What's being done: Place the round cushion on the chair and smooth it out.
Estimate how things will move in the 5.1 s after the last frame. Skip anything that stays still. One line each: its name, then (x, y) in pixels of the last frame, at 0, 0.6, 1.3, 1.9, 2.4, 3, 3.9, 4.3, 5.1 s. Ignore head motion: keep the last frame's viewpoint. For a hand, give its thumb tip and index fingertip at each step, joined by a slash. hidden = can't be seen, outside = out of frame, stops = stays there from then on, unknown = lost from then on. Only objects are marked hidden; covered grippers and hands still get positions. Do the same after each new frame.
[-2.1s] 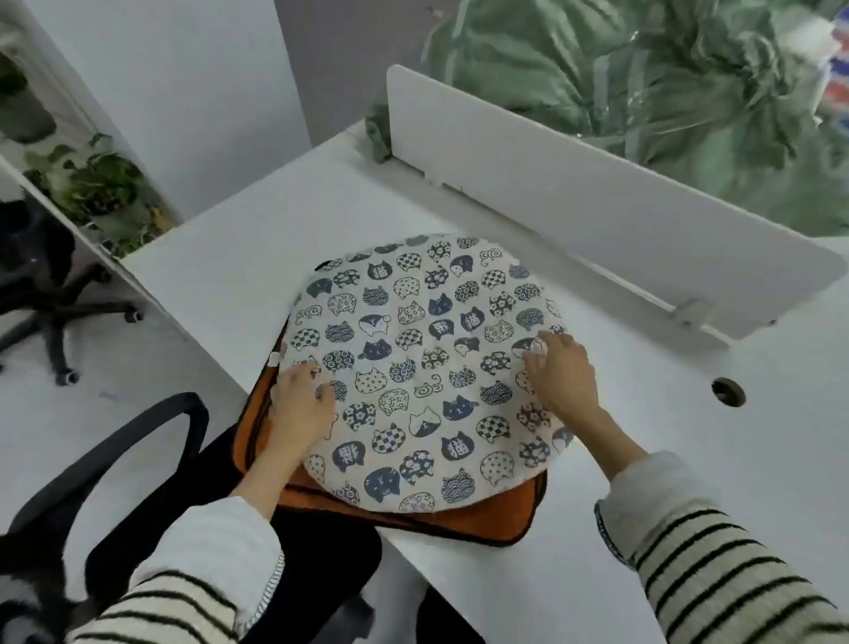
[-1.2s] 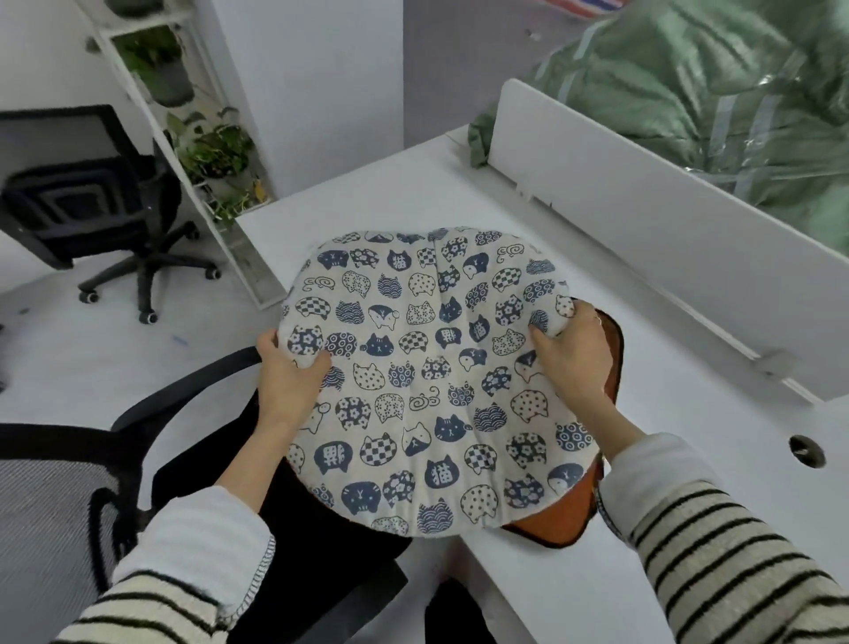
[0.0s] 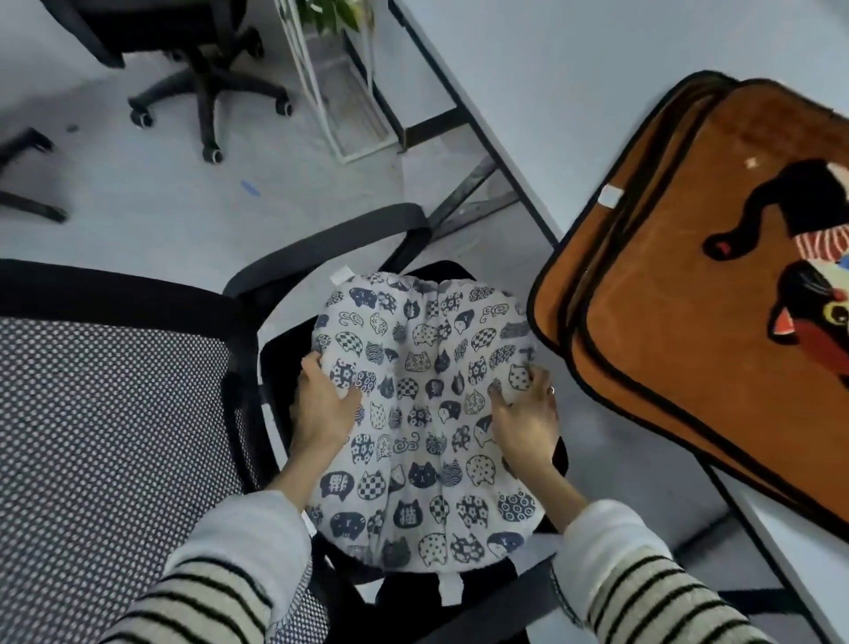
round white cat-pattern cushion: (424, 414) (414, 408) (411, 410) (411, 408) (414, 403) (414, 395) (408, 391) (411, 395) (423, 413)
left hand: (356, 386)/(321, 358) (376, 340)/(372, 306) (383, 348)/(374, 314) (392, 381)/(382, 345) (369, 399)/(351, 368) (414, 413)/(408, 382) (398, 448)/(377, 421) (461, 502)/(428, 464) (430, 477)/(433, 460)
right hand: (493, 385)/(526, 367) (431, 352)/(439, 326) (445, 333)/(453, 305) (454, 372)/(462, 342) (471, 399)/(480, 368) (430, 412)/(431, 381) (461, 435)/(457, 400) (473, 516)/(456, 452) (510, 478)/(503, 463)

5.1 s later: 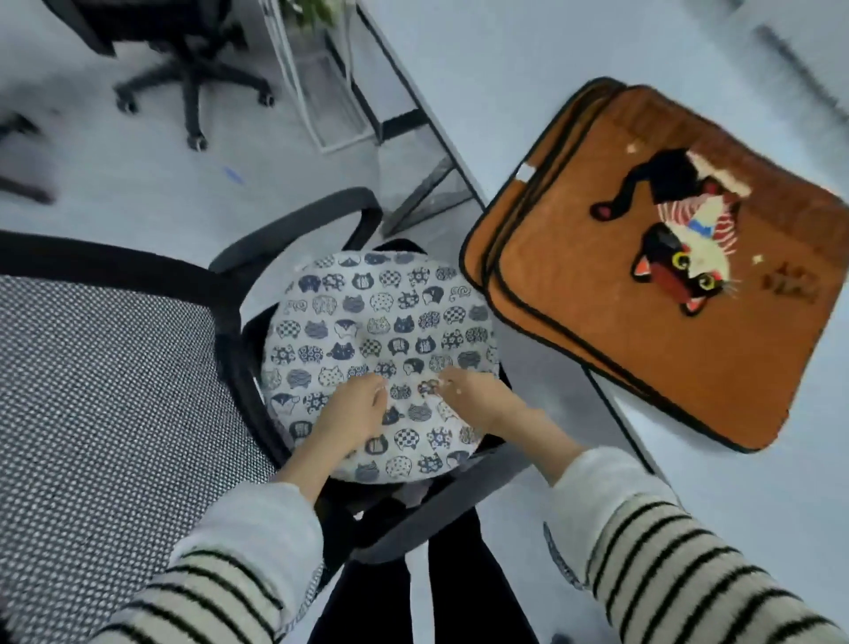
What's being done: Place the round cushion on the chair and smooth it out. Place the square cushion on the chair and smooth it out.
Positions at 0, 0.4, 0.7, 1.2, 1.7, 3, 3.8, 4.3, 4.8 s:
square orange cat cushion: (677, 259) (677, 259) (688, 258) (694, 260) outside outside outside outside outside
left hand: (384, 387)/(388, 379) (499, 287)/(503, 267) (530, 252)/(503, 229) (576, 199)/(555, 183) (718, 270)/(711, 282) outside outside outside outside
right hand: (444, 384)/(443, 380) (649, 329)/(641, 309) (752, 335)/(802, 331) (827, 327)/(832, 331) outside outside outside outside outside

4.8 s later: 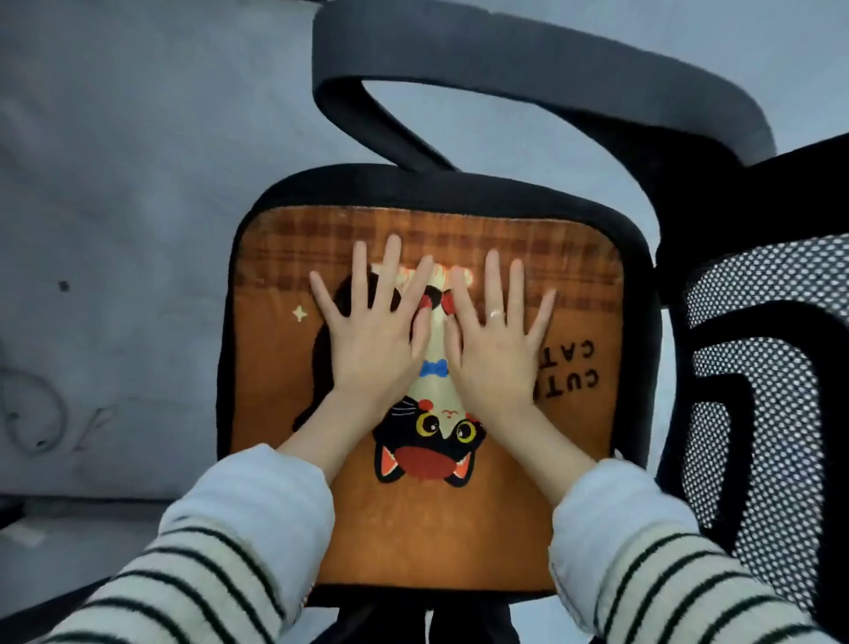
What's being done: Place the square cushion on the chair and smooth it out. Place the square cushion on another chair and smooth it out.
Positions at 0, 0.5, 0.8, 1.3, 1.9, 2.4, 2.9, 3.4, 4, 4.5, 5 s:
square orange cat cushion: (430, 388) (429, 383) (432, 373) (434, 371) (436, 361) (434, 364) (432, 365) (429, 364) (420, 370) stops
left hand: (422, 308)/(422, 257) (382, 354)/(384, 304) (348, 348)/(351, 298) (341, 394)/(327, 343) (412, 440)/(413, 390) (418, 502)/(395, 451) (357, 527)/(338, 463) (416, 555)/(373, 475) unknown
right hand: (451, 318)/(459, 271) (491, 364)/(500, 314) (533, 350)/(550, 305) (537, 407)/(561, 364) (446, 428)/(451, 379) (451, 493)/(458, 441) (513, 525)/(520, 456) (478, 562)/(505, 481) outside unknown

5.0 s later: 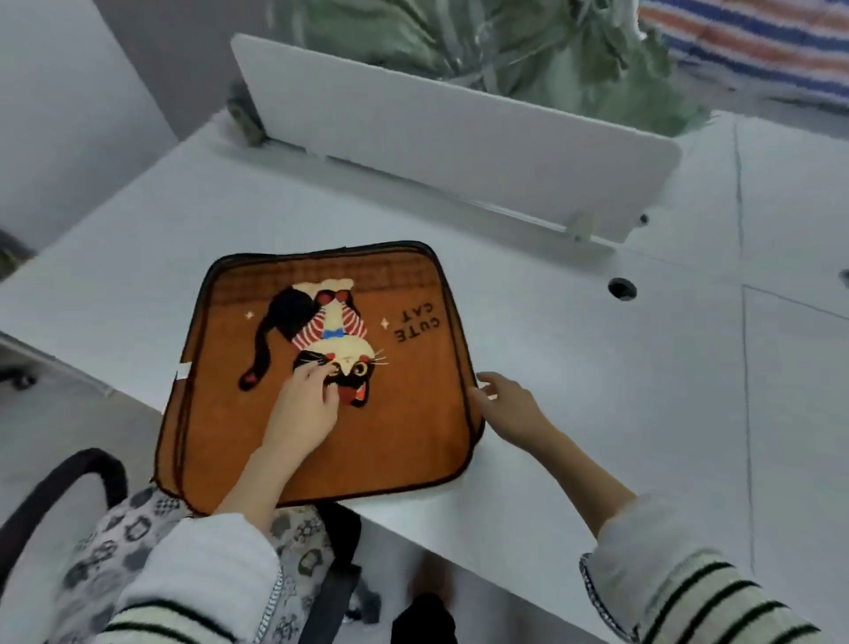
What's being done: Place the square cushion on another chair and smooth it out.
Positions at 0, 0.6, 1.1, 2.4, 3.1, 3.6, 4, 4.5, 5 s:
square orange cat cushion: (325, 365) (331, 366) (343, 360) hidden hidden hidden hidden hidden outside
left hand: (333, 382)/(331, 363) (218, 385)/(198, 372) (232, 339)/(232, 350) unknown
right hand: (470, 386)/(475, 376) (426, 352)/(454, 333) (445, 326)/(444, 328) unknown

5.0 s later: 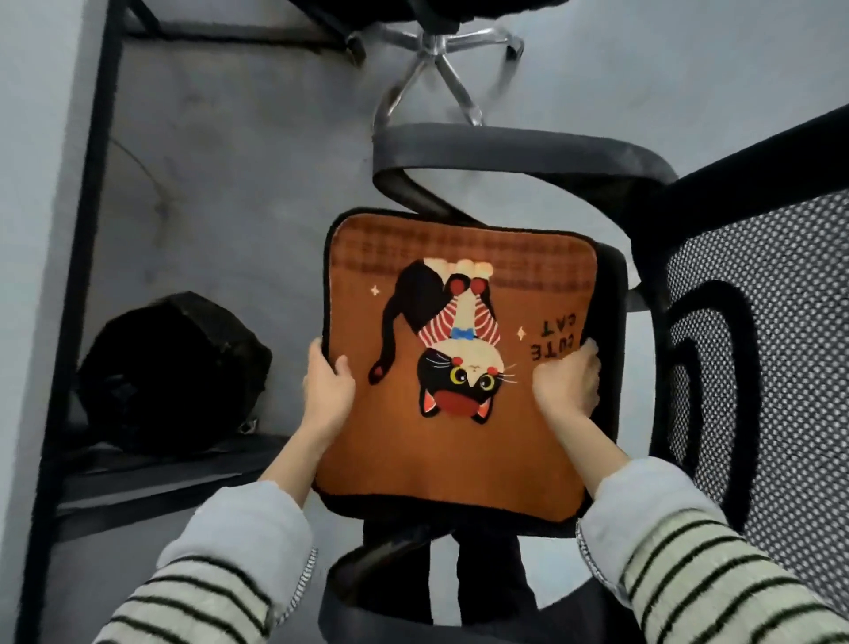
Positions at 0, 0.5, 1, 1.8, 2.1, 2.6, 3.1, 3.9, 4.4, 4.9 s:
left hand: (340, 353)/(329, 337) (341, 325)/(327, 296) (398, 249)/(381, 218) (461, 294)/(465, 261) (449, 316)/(454, 284) (393, 304)/(392, 271) (417, 349)/(414, 314) (429, 414)/(425, 376) (386, 407)/(372, 367) (441, 466)/(402, 416)
right hand: (559, 361)/(594, 341) (575, 320)/(609, 299) (539, 258)/(556, 229) (480, 294)/(489, 261) (474, 311)/(480, 277) (542, 321)/(562, 291) (513, 356)/(537, 325) (478, 426)/(496, 387) (529, 421)/(557, 391) (475, 479)/(523, 438)

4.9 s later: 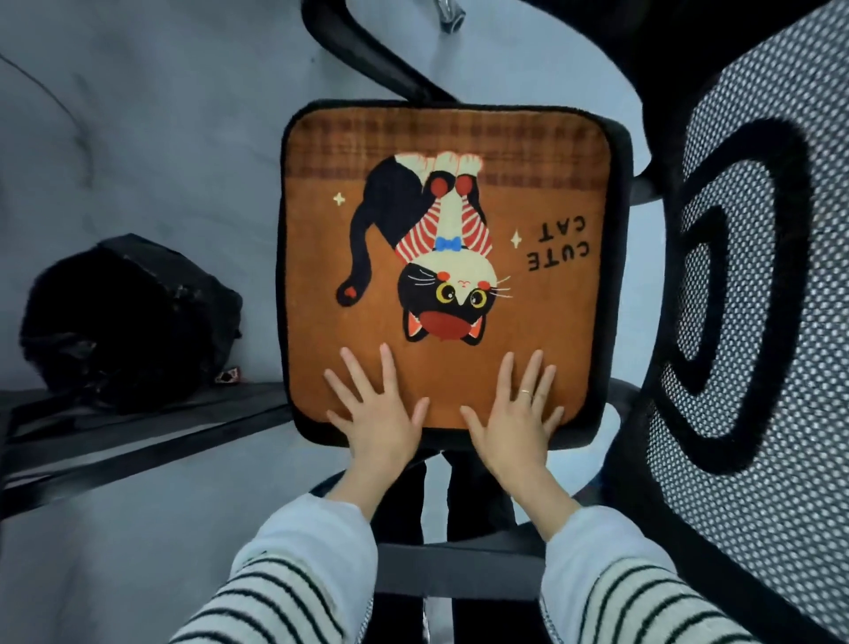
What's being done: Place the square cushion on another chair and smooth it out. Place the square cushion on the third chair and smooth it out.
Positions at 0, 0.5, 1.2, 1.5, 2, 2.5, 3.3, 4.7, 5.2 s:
square orange cat cushion: (446, 266) (448, 265) (461, 338) (461, 338) hidden hidden hidden hidden hidden
left hand: (425, 391)/(378, 343) (434, 414)/(422, 354) outside outside unknown
right hand: (463, 401)/(513, 353) (476, 425)/(497, 356) outside outside unknown

